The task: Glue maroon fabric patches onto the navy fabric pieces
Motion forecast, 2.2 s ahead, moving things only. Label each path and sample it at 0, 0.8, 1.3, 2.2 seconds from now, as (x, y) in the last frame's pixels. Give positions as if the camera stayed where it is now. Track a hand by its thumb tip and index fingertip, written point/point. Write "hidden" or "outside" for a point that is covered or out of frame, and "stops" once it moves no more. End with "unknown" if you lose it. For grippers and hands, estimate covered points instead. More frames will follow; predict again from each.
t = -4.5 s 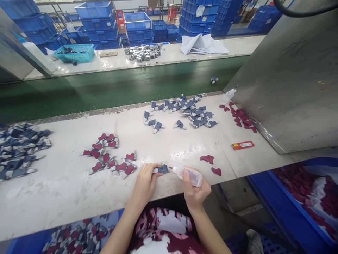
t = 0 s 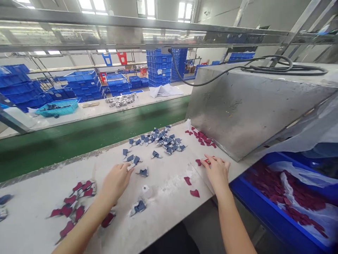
navy fabric piece with white trim: (139, 207) (140, 207) (138, 209) (139, 216)
maroon fabric patch: (199, 162) (169, 187) (140, 212) (143, 218)
left hand: (132, 169)/(131, 171) (136, 213)/(139, 209) (139, 216)/(138, 210) (141, 221)/(139, 214)

